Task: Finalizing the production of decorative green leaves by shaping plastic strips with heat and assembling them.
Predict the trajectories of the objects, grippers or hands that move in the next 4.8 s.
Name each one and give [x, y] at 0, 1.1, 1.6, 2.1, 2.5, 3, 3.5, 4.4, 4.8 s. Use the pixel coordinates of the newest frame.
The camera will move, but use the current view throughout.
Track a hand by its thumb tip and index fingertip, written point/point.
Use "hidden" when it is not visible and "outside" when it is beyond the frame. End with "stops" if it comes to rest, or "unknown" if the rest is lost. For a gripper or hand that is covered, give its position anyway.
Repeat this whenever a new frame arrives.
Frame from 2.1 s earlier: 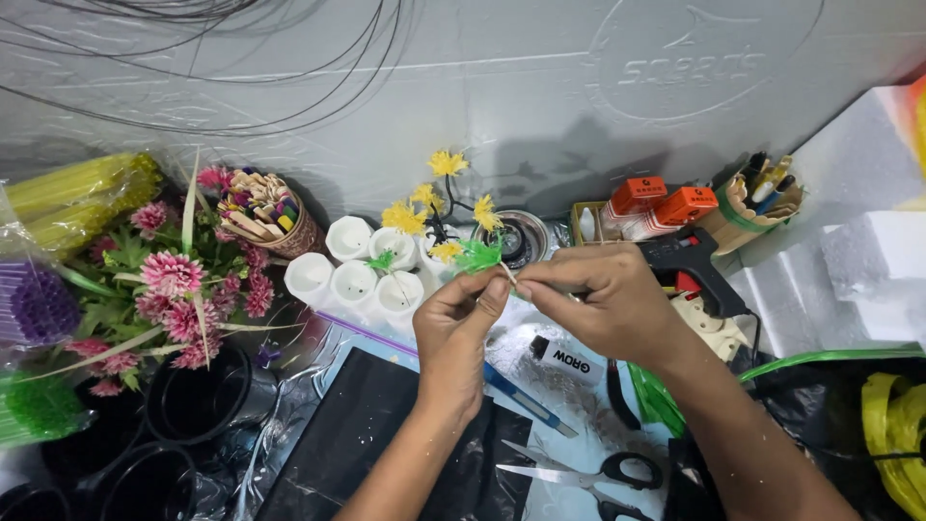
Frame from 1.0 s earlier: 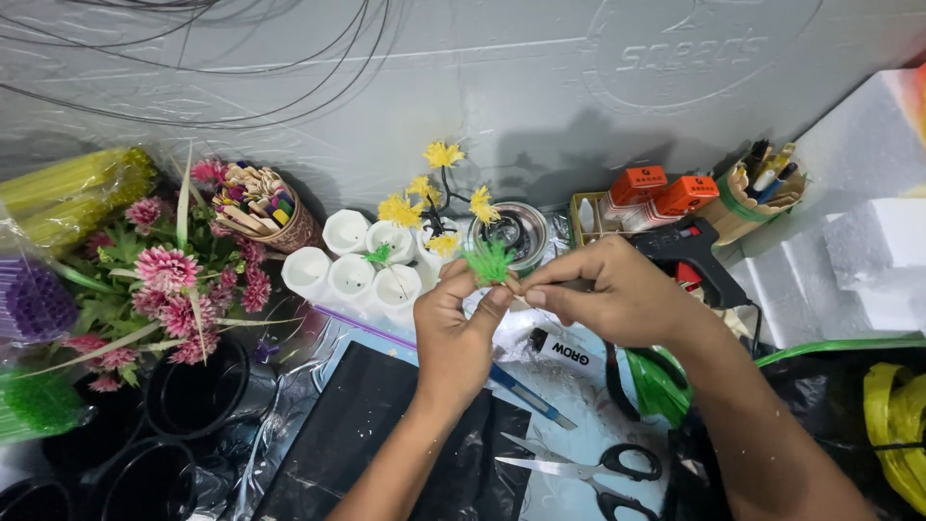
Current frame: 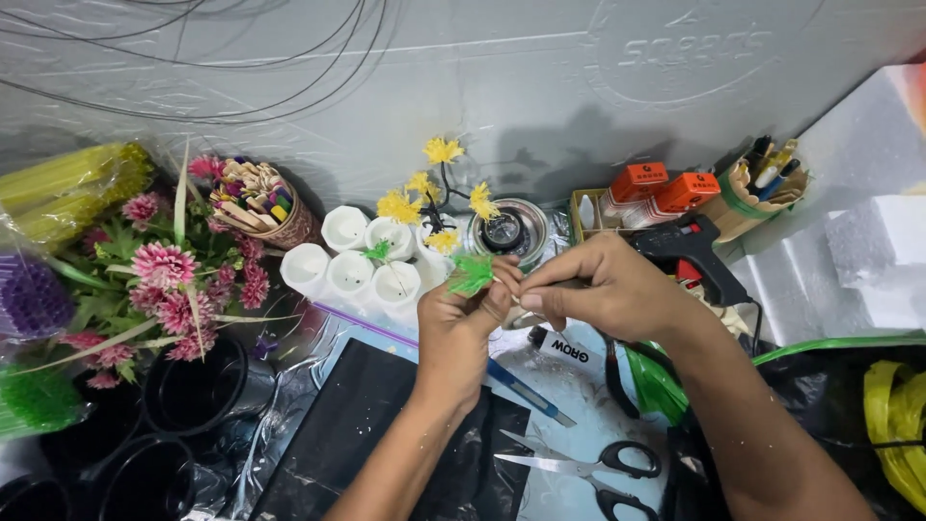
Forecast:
green fringed plastic leaf on wire stem: [472, 275] [493, 258] [485, 247] [478, 268] [536, 369] [404, 247] [469, 241] stops
roll of beige masking tape: hidden hidden hidden hidden hidden [547, 262] [578, 234] [536, 250] [528, 258]
left hand: [511, 275]/[519, 290] [507, 274]/[519, 293] [493, 270]/[492, 279] [502, 273]/[508, 287] [563, 331]/[568, 343] [448, 254]/[461, 264] [499, 262]/[507, 271] [500, 264]/[505, 266] [495, 264]/[498, 269]
right hand: [526, 297]/[504, 290] [521, 304]/[510, 304] [506, 287]/[493, 279] [510, 292]/[502, 291] [518, 267]/[515, 271] [553, 233]/[535, 226] [577, 219]/[587, 181] [560, 238]/[563, 205] [563, 240]/[544, 221]

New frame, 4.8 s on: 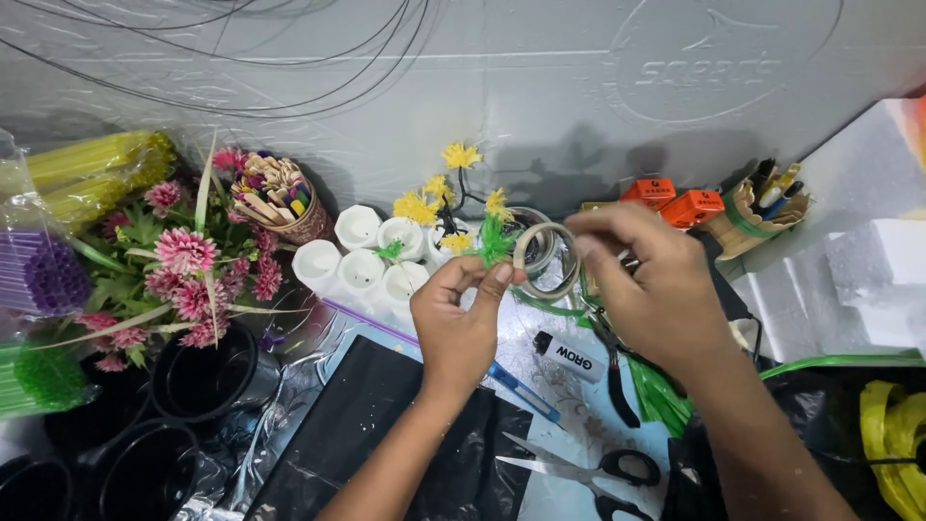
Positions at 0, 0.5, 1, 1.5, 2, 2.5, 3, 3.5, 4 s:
green fringed plastic leaf on wire stem: [493, 242] [530, 287] [529, 237] [516, 255] [523, 262] [523, 272] [520, 267] [533, 278] [523, 276]
left hand: [512, 265]/[514, 270] [519, 282]/[522, 282] [504, 277]/[500, 252] [507, 261]/[497, 259] [522, 269]/[522, 271] [508, 273]/[509, 263] [501, 273]/[496, 264] [522, 282]/[521, 275] [525, 279]/[519, 262]
right hand: [580, 245]/[563, 225] [523, 298]/[527, 305] [534, 282]/[516, 294] [530, 277]/[522, 282] [528, 252]/[533, 278] [537, 258]/[534, 282] [553, 276]/[520, 248] [536, 275]/[530, 267] [531, 276]/[527, 272]

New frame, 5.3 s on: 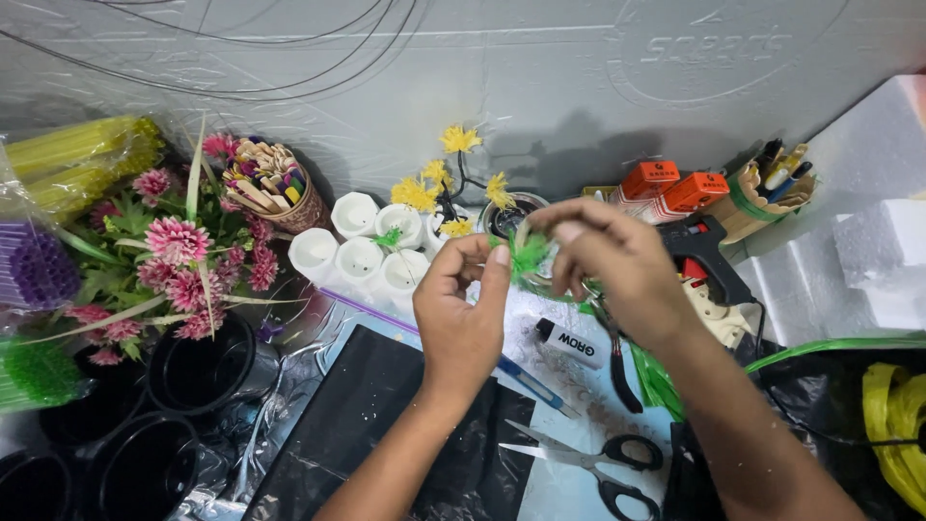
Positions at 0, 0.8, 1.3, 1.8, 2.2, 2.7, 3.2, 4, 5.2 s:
green fringed plastic leaf on wire stem: [527, 256] [523, 234] [516, 255] [510, 244] [408, 219] [379, 213] [351, 218] stops
black plastic sheet: [368, 420] [368, 420] [368, 420] [368, 420] [368, 420] [368, 420] [368, 420] [399, 434] [440, 451]
left hand: [497, 251]/[503, 251] [523, 271]/[479, 202] [411, 226]/[427, 205] [279, 234]/[304, 196] [244, 243]/[264, 203] [253, 238]/[271, 201] [249, 241]/[265, 203] [31, 202]/[33, 104] [472, 348]/[477, 334]
right hand: [564, 238]/[534, 224] [537, 266]/[524, 258] [534, 256]/[526, 243] [470, 252]/[470, 239] [404, 241]/[423, 254] [392, 245]/[397, 243] [421, 268]/[413, 259] [453, 496]/[409, 452] [583, 419]/[589, 409]

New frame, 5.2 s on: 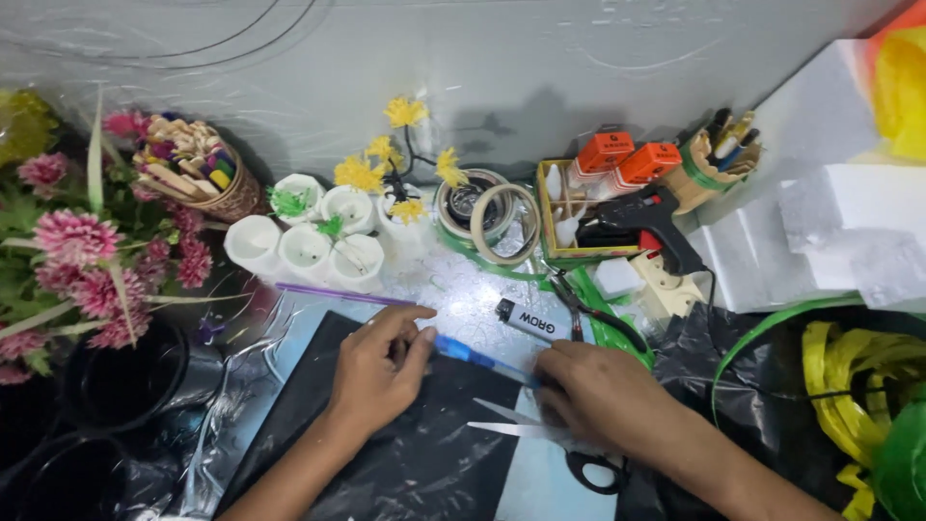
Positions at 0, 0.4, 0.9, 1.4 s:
blue utility knife: [485, 360] [544, 373] stops
white GROW lighter: [531, 321] [531, 321] [549, 340] [547, 350]
left hand: [430, 332]/[435, 318] [472, 318]/[475, 307] [538, 348]/[547, 337] [547, 358]/[553, 340]
right hand: [546, 396]/[552, 385] [637, 311]/[627, 307] [620, 308]/[619, 305] [605, 309]/[616, 314]

